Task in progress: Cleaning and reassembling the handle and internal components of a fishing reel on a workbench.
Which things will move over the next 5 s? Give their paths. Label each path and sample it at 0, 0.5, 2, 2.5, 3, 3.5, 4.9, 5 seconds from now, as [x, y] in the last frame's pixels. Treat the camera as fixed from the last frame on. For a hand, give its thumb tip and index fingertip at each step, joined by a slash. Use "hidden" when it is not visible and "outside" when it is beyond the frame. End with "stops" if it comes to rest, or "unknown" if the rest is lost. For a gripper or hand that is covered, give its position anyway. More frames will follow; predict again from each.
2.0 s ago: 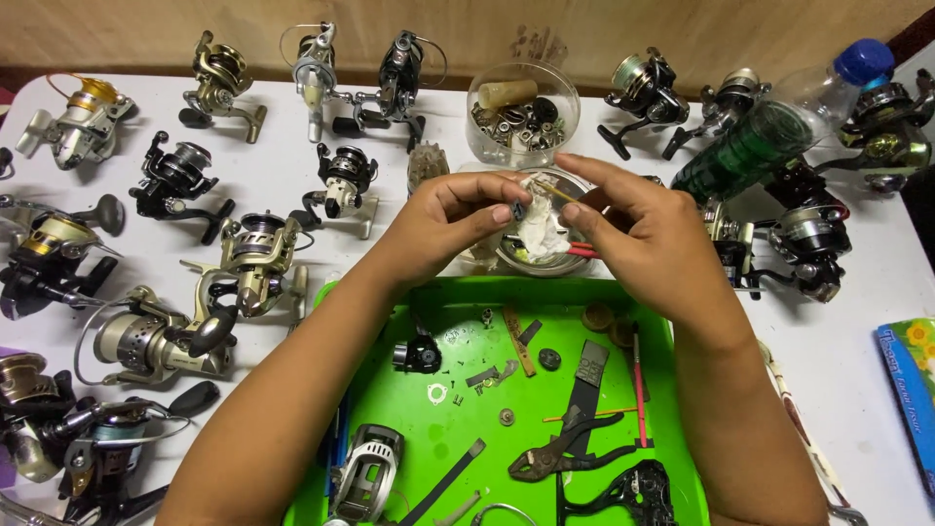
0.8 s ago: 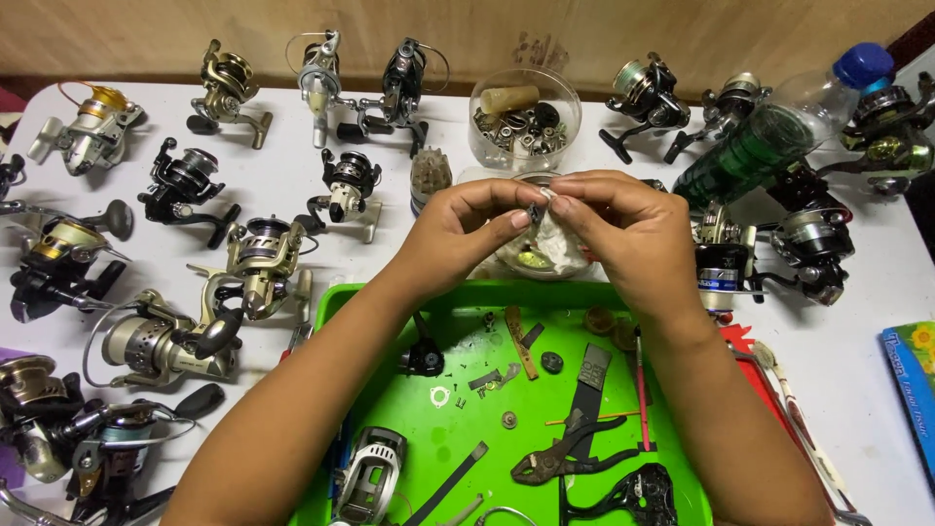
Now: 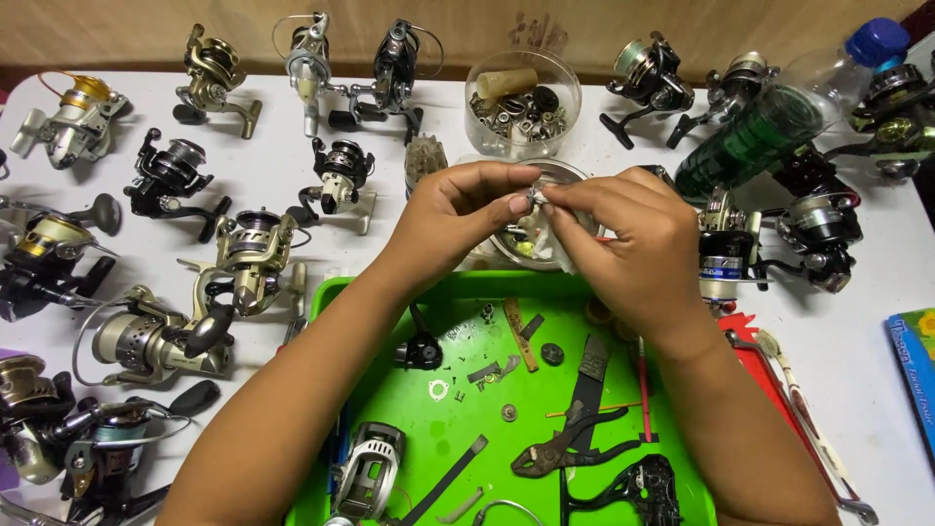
crumpled white tissue: [562, 237] [545, 218] [543, 239] [540, 252] stops
left hand: [525, 204]/[534, 175] [533, 209]/[540, 190] [525, 203]/[536, 188] [532, 206]/[541, 189] [536, 207]/[546, 181] [534, 217]/[544, 194] [526, 209]/[536, 184] [516, 199]/[529, 173]
right hand: [551, 200]/[543, 194] [565, 196]/[553, 199] [554, 213]/[549, 208] [553, 212]/[552, 214] [551, 212]/[552, 210] [552, 219]/[546, 219] [550, 210]/[540, 213] [554, 208]/[545, 208]

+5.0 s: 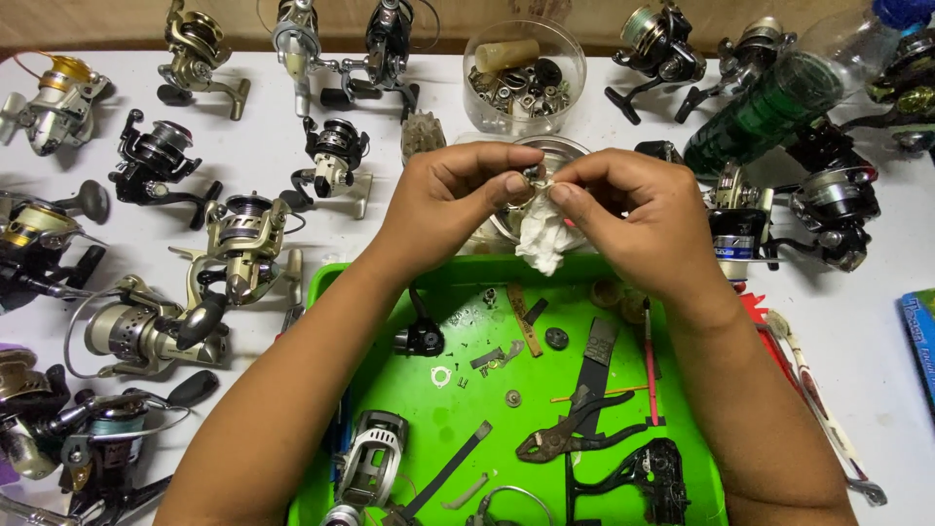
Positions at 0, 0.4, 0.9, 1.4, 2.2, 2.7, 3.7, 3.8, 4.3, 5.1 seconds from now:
small dark metal reel part: [533, 174] [525, 171] [526, 174] [527, 179] [537, 180] [531, 166] [464, 107] [464, 109] [450, 104] [450, 103]
crumpled white tissue: [544, 234] [547, 229] [556, 230] [555, 234] [565, 213] [548, 211] [483, 143] [479, 144] [471, 179] [474, 167]
left hand: [519, 176]/[532, 149] [509, 174]/[529, 151] [512, 168]/[534, 160] [513, 174]/[535, 167] [529, 176]/[535, 172] [523, 167]/[534, 151] [453, 112]/[464, 97] [453, 118]/[464, 100] [444, 116]/[451, 93] [440, 110]/[451, 88]
right hand: [559, 185]/[550, 186] [557, 186]/[553, 176] [561, 181]/[549, 174] [556, 185]/[546, 180] [556, 193]/[553, 195] [555, 189]/[547, 181] [481, 95]/[465, 95] [488, 99]/[457, 79] [476, 143]/[450, 132] [470, 129]/[474, 103]

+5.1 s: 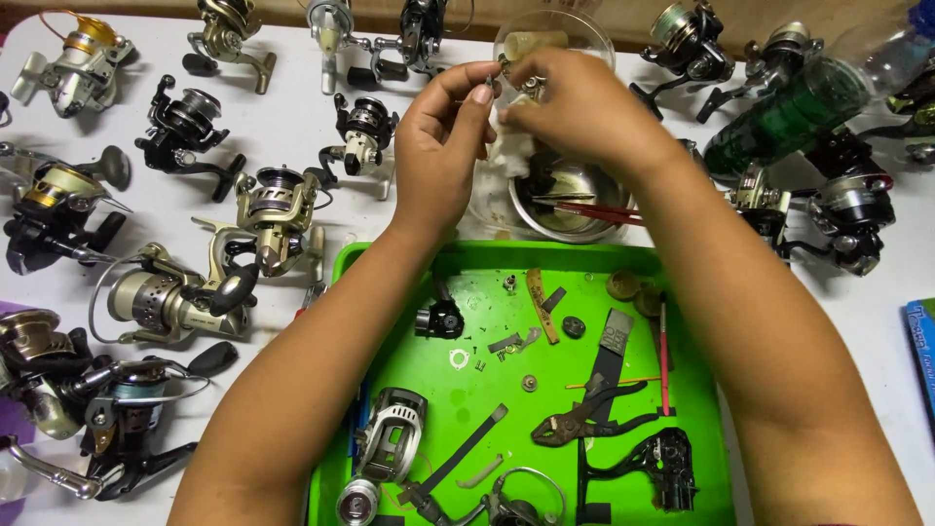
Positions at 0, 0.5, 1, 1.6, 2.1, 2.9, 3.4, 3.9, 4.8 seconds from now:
small dark metal reel part: [494, 85] [525, 110] [522, 116] [509, 93] [521, 105] [521, 116] [549, 155] [553, 161] [503, 97]
crumpled white tissue: [510, 152] hidden hidden [498, 173] [497, 182] [495, 198] hidden hidden [495, 166]
thin wooden stick: hidden hidden hidden hidden [596, 114] [575, 201] [587, 206] stops
left hand: [484, 92]/[495, 70] [517, 118]/[529, 104] [513, 120]/[525, 110] [500, 100]/[514, 82] [508, 106]/[527, 85] [516, 118]/[534, 109] [547, 165]/[550, 143] [555, 171]/[557, 126] [500, 111]/[499, 85]
right hand: [504, 114]/[508, 89] [524, 127]/[523, 135] [525, 125]/[523, 112] [509, 147]/[530, 141] [502, 146]/[517, 154] [590, 185]/[565, 154] [571, 160]/[561, 130] [568, 167]/[560, 119] [496, 141]/[507, 147]

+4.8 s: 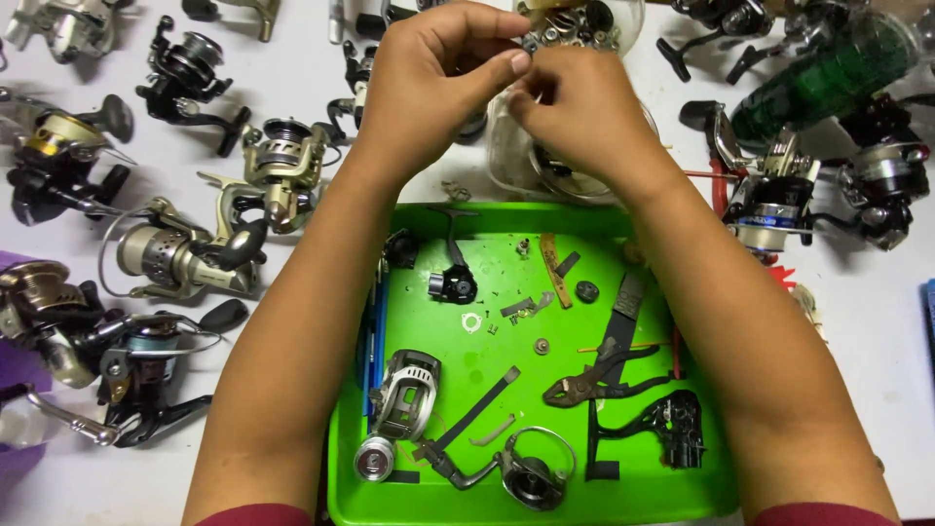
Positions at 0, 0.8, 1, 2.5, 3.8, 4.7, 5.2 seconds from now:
small dark metal reel part: [529, 44] hidden hidden [538, 148] [656, 95] [568, 178] [551, 176]
crumpled white tissue: [514, 124] [508, 156] [497, 164] [490, 152] hidden [523, 112] [523, 112]
left hand: [525, 59]/[526, 30] [536, 176]/[537, 112] [513, 169]/[515, 152] [489, 156]/[502, 136] [539, 140]/[545, 106] [558, 189]/[565, 166] [545, 186]/[540, 174]
right hand: [515, 97]/[527, 103] [534, 132]/[535, 119] [520, 149]/[521, 139] [549, 152]/[539, 134] [665, 94]/[659, 73] [598, 331]/[579, 321] [595, 380]/[580, 367]

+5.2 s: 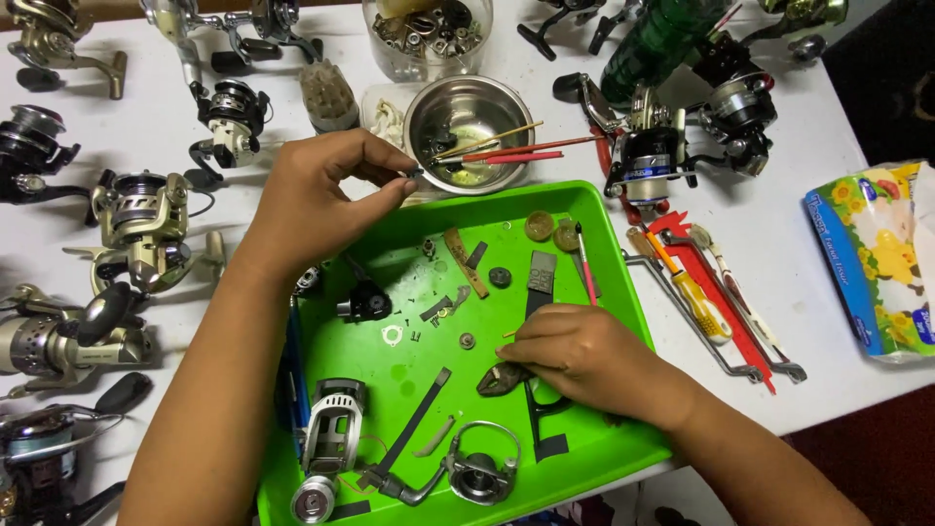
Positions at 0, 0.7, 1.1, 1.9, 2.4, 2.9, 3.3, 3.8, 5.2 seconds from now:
small dark metal reel part: [415, 174] [404, 171] [406, 171] [405, 172] [412, 175] [453, 178] [437, 187] [427, 181] [429, 180]
pink-handled paintbrush: [586, 270] hidden hidden [583, 261] [612, 243] [627, 216] [639, 203] [607, 201] [655, 124]
left hand: [412, 185]/[403, 175] [402, 181]/[393, 171] [402, 182]/[392, 171] [400, 183]/[388, 174] [407, 189]/[397, 180] [448, 190]/[445, 178] [432, 197]/[436, 181] [420, 189]/[424, 172] [421, 199]/[406, 185]
right hand: [517, 361]/[497, 352] [560, 293]/[558, 248] [565, 286]/[571, 258] [584, 277]/[610, 280] [616, 254]/[615, 241] [648, 241]/[623, 208] [616, 213]/[617, 202] [598, 217]/[604, 216] [627, 152]/[654, 118]

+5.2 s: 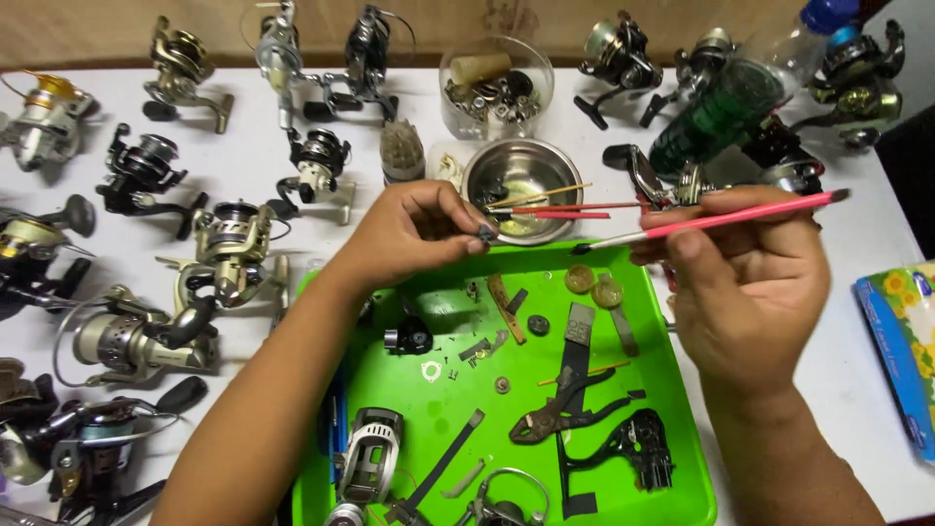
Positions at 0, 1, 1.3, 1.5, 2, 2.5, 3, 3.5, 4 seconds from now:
small dark metal reel part: [486, 234] [498, 216] [498, 212] [498, 212] [509, 224] [509, 231] [510, 233] [511, 237] [512, 242]
pink-handled paintbrush: [711, 222] [614, 220] [613, 215] [619, 216] [621, 223] [617, 240] [609, 241] [608, 243] [607, 252]
left hand: [476, 250]/[465, 236] [494, 233]/[501, 207] [494, 227]/[505, 202] [484, 209]/[502, 201] [498, 229]/[506, 218] [501, 237]/[505, 227] [502, 240]/[503, 231] [504, 243]/[507, 234] [506, 245]/[506, 238]
right hand: [678, 233]/[706, 206] [609, 222]/[627, 212] [610, 217]/[624, 209] [612, 220]/[627, 209] [611, 224]/[631, 217] [596, 243]/[621, 232] [587, 245]/[609, 234] [580, 247]/[602, 238] [579, 254]/[600, 245]

